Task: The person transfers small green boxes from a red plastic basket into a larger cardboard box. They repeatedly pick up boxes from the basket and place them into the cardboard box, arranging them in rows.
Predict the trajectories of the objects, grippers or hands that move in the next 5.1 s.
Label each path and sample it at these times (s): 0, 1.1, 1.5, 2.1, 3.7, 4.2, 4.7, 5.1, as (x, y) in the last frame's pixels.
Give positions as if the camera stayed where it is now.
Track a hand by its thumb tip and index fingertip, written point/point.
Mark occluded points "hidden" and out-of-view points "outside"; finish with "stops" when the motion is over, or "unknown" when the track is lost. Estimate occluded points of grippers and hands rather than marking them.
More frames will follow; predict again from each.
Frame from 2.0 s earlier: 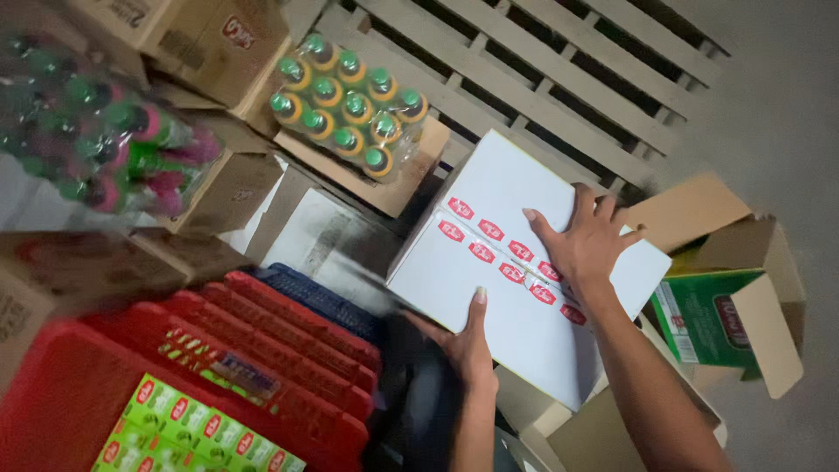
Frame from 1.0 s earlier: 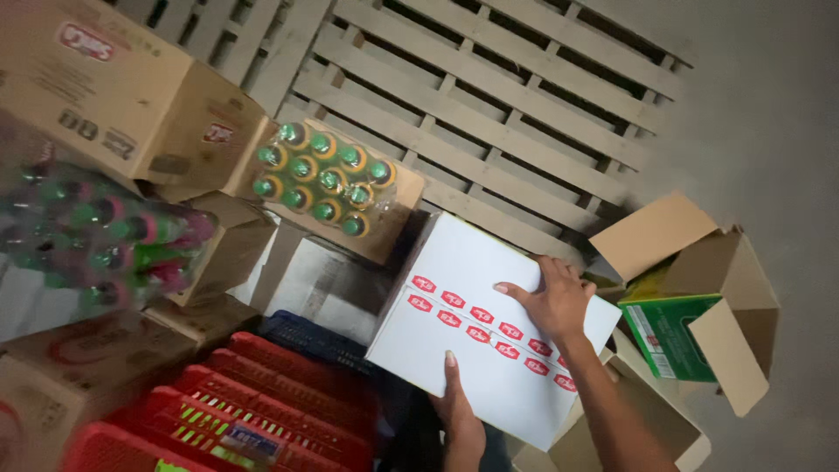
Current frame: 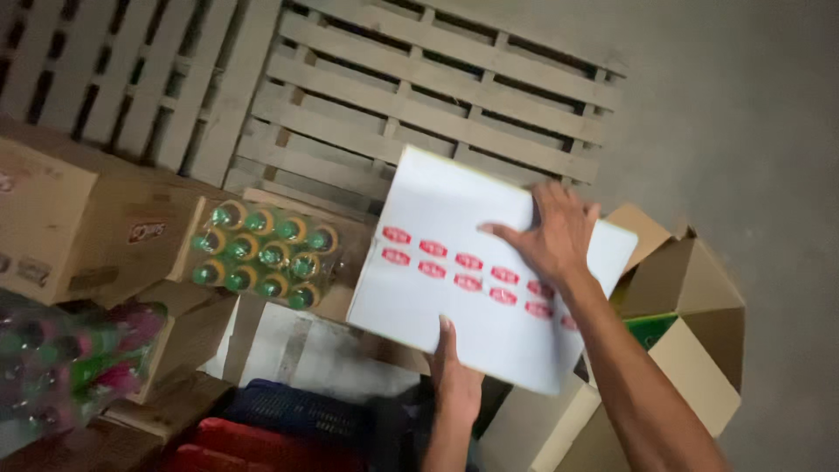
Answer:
white carton with red-logo tape: (488, 269) (474, 210) (480, 205) (481, 204) (475, 214) stops
left hand: (445, 328)/(443, 316) (450, 243)/(461, 236) (457, 237)/(434, 253) (455, 235)/(416, 247) unknown
right hand: (484, 236)/(530, 208) (467, 181)/(496, 166) (472, 180)/(498, 152) (476, 221)/(490, 192) outside outside outside outside

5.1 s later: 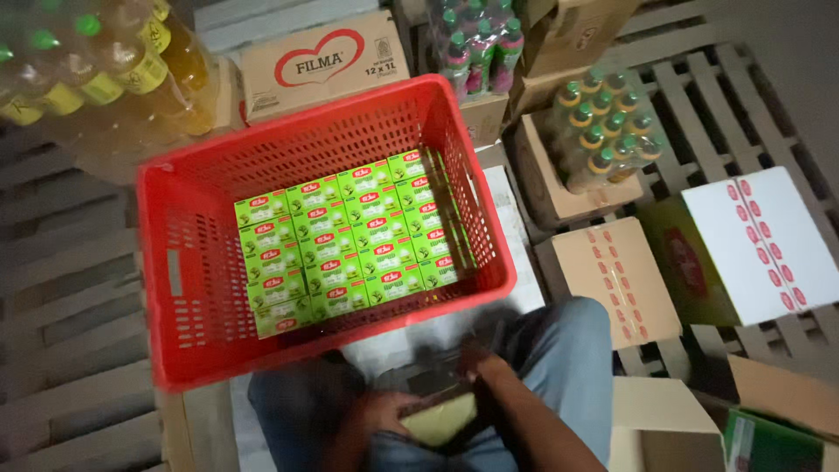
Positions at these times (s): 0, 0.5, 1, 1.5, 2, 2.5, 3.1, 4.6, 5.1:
large open cardboard box: (662, 426) (662, 426) outside outside outside (704, 433) (756, 312) (686, 274) (704, 286)
tape dispenser with yellowish roll: (437, 400) (425, 383) hidden hidden hidden hidden hidden hidden hidden
left hand: (422, 451)/(429, 417) (437, 419)/(451, 379) (585, 327)/(592, 313) (643, 414)/(645, 400) (633, 420)/(635, 401) (654, 409)/(665, 365) (641, 383)/(649, 342) (629, 285)/(616, 252) (644, 291)/(634, 255)
right hand: (444, 381)/(458, 383) (528, 352)/(521, 333) outside outside outside outside (710, 354)/(698, 357) (636, 374)/(647, 382) (651, 378)/(660, 391)

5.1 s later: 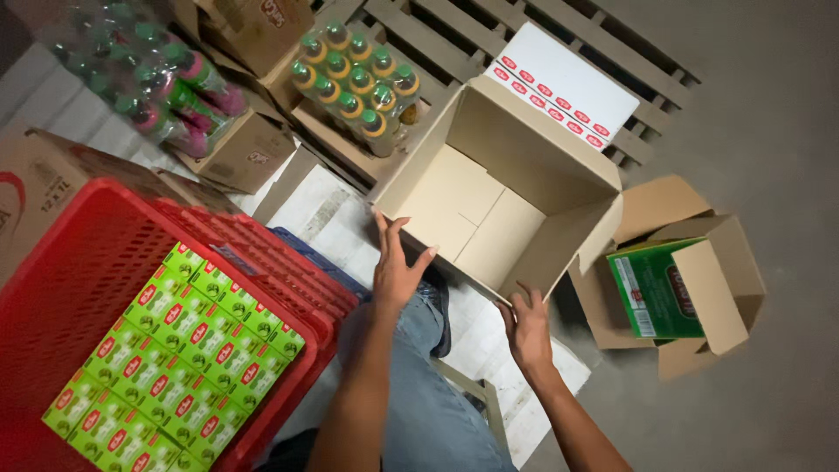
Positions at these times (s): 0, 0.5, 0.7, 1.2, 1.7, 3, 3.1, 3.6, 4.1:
red plastic basket: (151, 341) (151, 341) (151, 341) (151, 341) (151, 341) (142, 381) (141, 381) (128, 390) (89, 427)
left hand: (434, 253)/(408, 224) (434, 276)/(409, 236) (417, 309)/(402, 271) (354, 416)/(350, 383) outside/(299, 450) outside outside outside outside
right hand: (498, 310)/(511, 315) (490, 312)/(512, 289) (490, 320)/(516, 279) (476, 312)/(495, 266) (401, 312)/(401, 276) (293, 306)/(315, 305) (295, 304)/(322, 301) (303, 294)/(318, 284) (275, 313)/(224, 280)

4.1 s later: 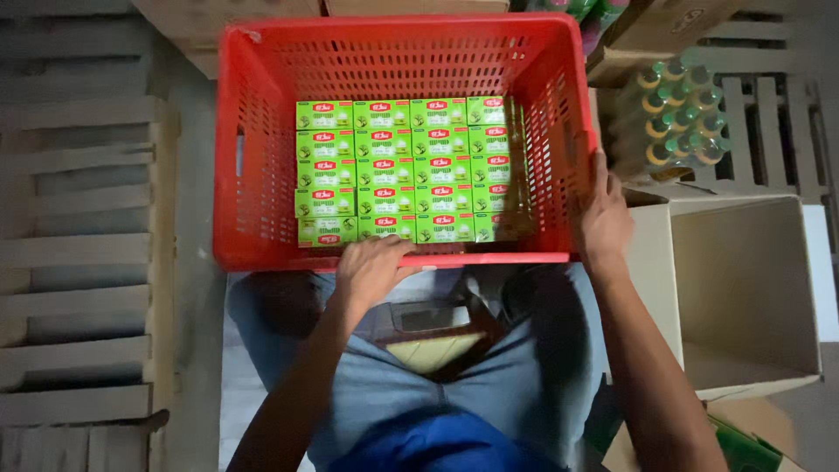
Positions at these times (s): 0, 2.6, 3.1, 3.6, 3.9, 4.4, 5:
small green tea box: (324, 115) (327, 112) (360, 77) (683, 193) (716, 232) (731, 257) (699, 228)
left hand: (420, 273)/(414, 261) (323, 138)/(310, 97) (359, 122)/(335, 77) (621, 221)/(656, 161) (674, 250)/(720, 202) (660, 261)/(703, 241) (629, 291)/(666, 268)

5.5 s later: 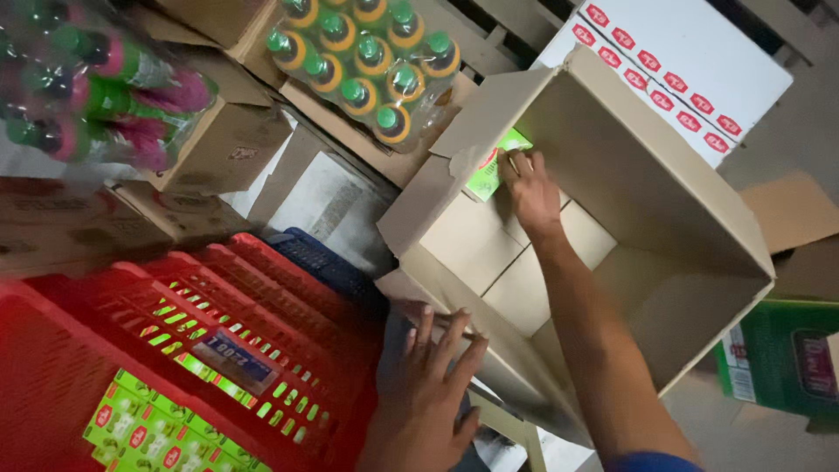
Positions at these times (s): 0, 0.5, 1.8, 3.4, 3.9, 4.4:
small green tea box: (113, 417) (113, 417) (113, 417) (159, 443) (168, 422) (150, 438)
left hand: (477, 424)/(486, 350) (479, 414)/(485, 348) outside outside (116, 463)/(105, 455) outside
right hand: (519, 183)/(500, 155) (525, 207)/(505, 160) outside unknown

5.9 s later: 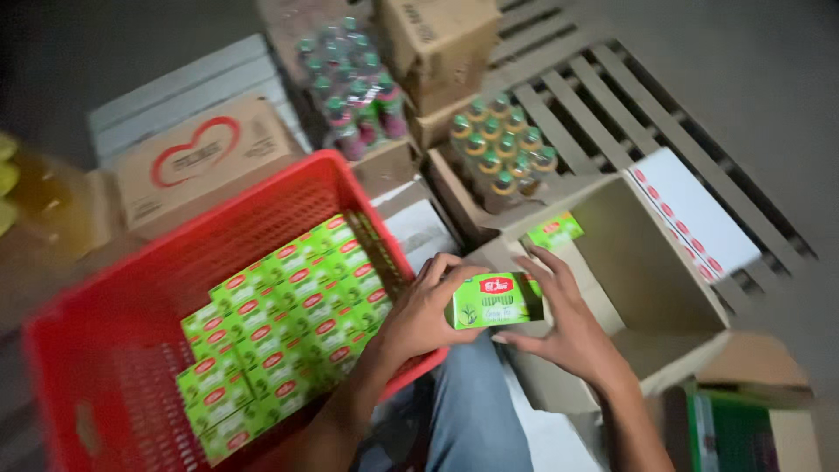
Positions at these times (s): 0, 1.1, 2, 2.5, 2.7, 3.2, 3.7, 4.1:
small green tea box: (496, 300) (590, 278) (576, 250) stops
left hand: (478, 335)/(484, 278) (512, 305)/(518, 270) (502, 313)/(506, 284) (501, 313)/(502, 287) (502, 311)/(503, 285) (516, 289)/(521, 272) (509, 364)/(520, 357) (357, 342)/(359, 321)
right hand: (501, 345)/(514, 268) (588, 291)/(576, 272) (570, 262)/(562, 246) (580, 257)/(594, 252) (570, 256)/(585, 250) (588, 266)/(592, 265) (556, 299)/(550, 295) (473, 313)/(460, 297)

